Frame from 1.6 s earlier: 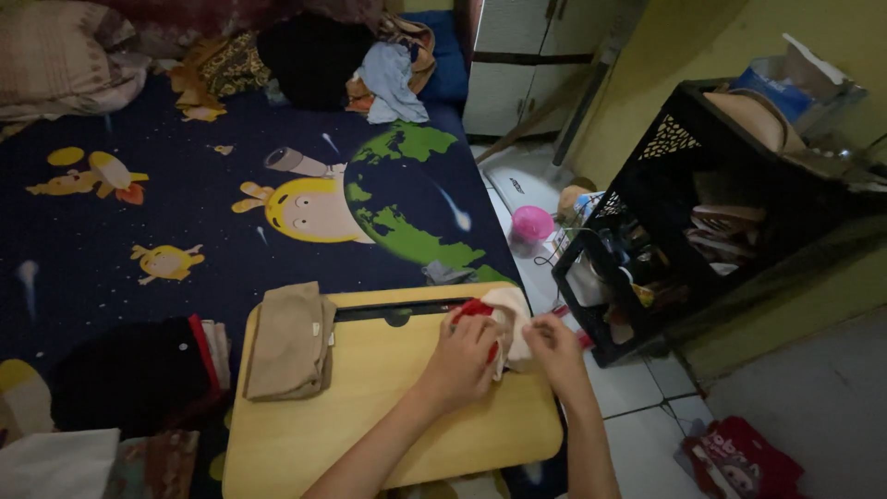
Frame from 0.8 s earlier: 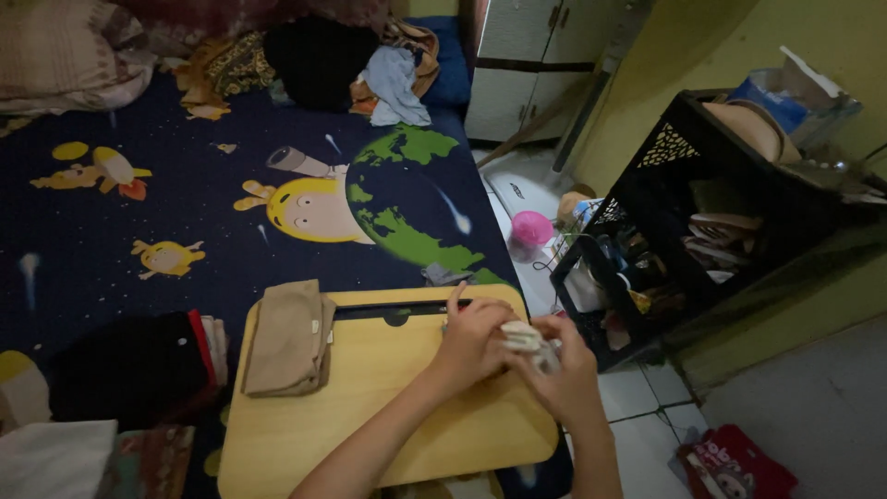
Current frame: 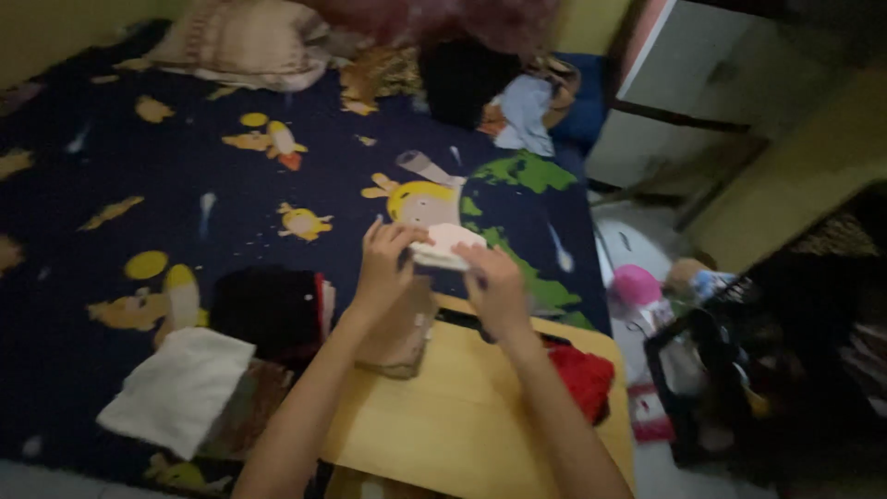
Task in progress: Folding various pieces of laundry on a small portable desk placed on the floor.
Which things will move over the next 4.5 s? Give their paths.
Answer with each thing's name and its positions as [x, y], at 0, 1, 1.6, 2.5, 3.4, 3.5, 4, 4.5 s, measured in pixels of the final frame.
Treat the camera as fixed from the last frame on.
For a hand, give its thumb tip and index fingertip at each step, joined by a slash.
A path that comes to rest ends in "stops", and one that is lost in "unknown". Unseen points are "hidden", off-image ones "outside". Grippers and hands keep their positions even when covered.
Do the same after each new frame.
cream cloth: [446, 249] [408, 313] stops
red printed underwear: hidden hidden hidden [555, 332] [592, 284] [589, 299] [611, 298] [565, 294]
grey-blue underwear: [554, 305] [554, 305] [554, 305] hidden [574, 255] [564, 262] [554, 279] [538, 307]
left hand: [411, 254]/[427, 243] [396, 342]/[390, 306] [490, 286]/[490, 251] [549, 341]/[558, 309] [560, 251]/[557, 249] [550, 253]/[545, 254] [588, 321]/[596, 256] [512, 289]/[511, 273]
right hand: [469, 272]/[455, 248] [390, 360]/[406, 313] [481, 309]/[495, 265] [553, 352]/[559, 297] [603, 293]/[598, 266] [612, 303]/[599, 271] [620, 309]/[607, 302] [619, 295]/[601, 270]

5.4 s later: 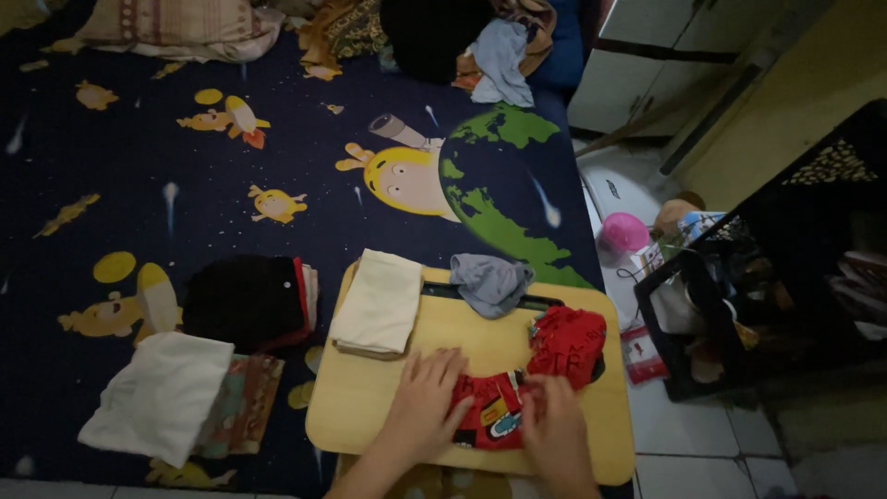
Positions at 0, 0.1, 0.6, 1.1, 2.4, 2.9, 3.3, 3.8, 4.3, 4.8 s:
red printed underwear: [567, 345] [567, 345] [567, 345] [567, 345] [564, 409] [562, 374] [561, 357] [554, 394] [546, 388] [549, 385]
red printed underwear: [489, 409] [486, 410] [481, 423] [468, 374] [454, 347] stops
left hand: [468, 401]/[461, 360] [475, 404]/[459, 372] [491, 394]/[494, 376] [478, 387]/[479, 344] [562, 371]/[560, 356] [541, 332]/[546, 314] [513, 401]/[533, 377] [530, 383]/[525, 332] [552, 430]/[551, 374] [550, 435]/[531, 378]
right hand: [529, 398]/[533, 382] [513, 407]/[519, 390] [492, 417]/[487, 393] [491, 369]/[498, 343] [593, 385]/[597, 357] [612, 366]/[633, 351] [620, 416]/[627, 406] [611, 376]/[613, 356] [549, 398]/[574, 358] [563, 412]/[573, 368]

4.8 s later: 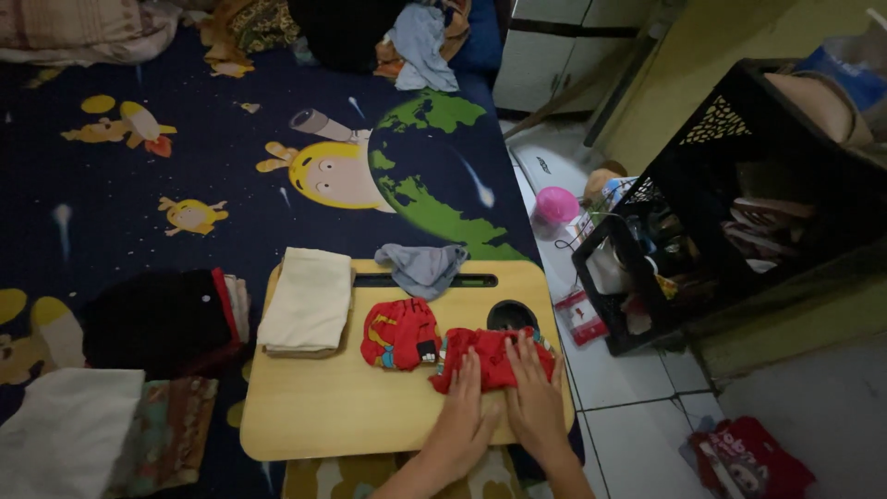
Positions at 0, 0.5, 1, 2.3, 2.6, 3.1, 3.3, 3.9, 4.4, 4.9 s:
red printed underwear: [493, 359] [496, 375] [417, 336] [411, 338] [376, 316] [376, 316] [376, 316] hidden hidden hidden
grey-blue underwear: [421, 268] [421, 268] [421, 268] [417, 254] [434, 266] [418, 318] [420, 317] [413, 324] [409, 335] [318, 298]
left hand: [497, 405]/[474, 355] [477, 384]/[448, 357] [410, 338]/[395, 319] [404, 349]/[387, 308] [400, 312]/[363, 269] [409, 340]/[397, 320] [406, 345]/[385, 320] [425, 339]/[413, 299] [405, 349]/[375, 320] [286, 289]/[278, 272]
right hand: [509, 382]/[513, 339] [532, 386]/[509, 350] [442, 330]/[446, 304] [428, 241]/[425, 241] [475, 237]/[453, 238] [461, 284]/[438, 286] [459, 291]/[447, 297] [429, 304]/[452, 275] [432, 325]/[447, 327] [345, 280]/[359, 267]

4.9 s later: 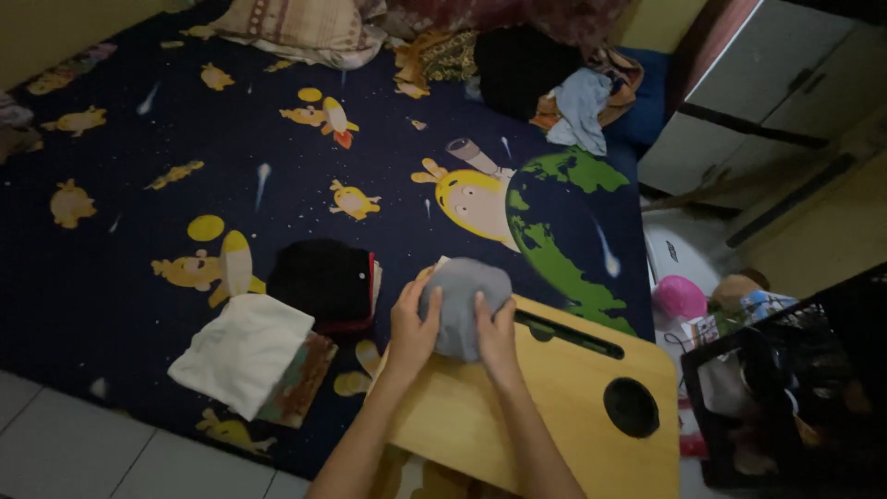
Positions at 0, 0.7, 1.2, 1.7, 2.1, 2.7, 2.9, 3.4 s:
grey-blue underwear: [464, 306] [443, 301] stops
left hand: [439, 289]/[434, 272] [421, 300]/[407, 283] [509, 379]/[498, 325] [546, 418]/[553, 365] [530, 414]/[539, 367] stops
right hand: [482, 298]/[493, 289] [453, 294]/[460, 285] [541, 358]/[557, 326] [561, 397]/[589, 362] [553, 406]/[579, 370] stops

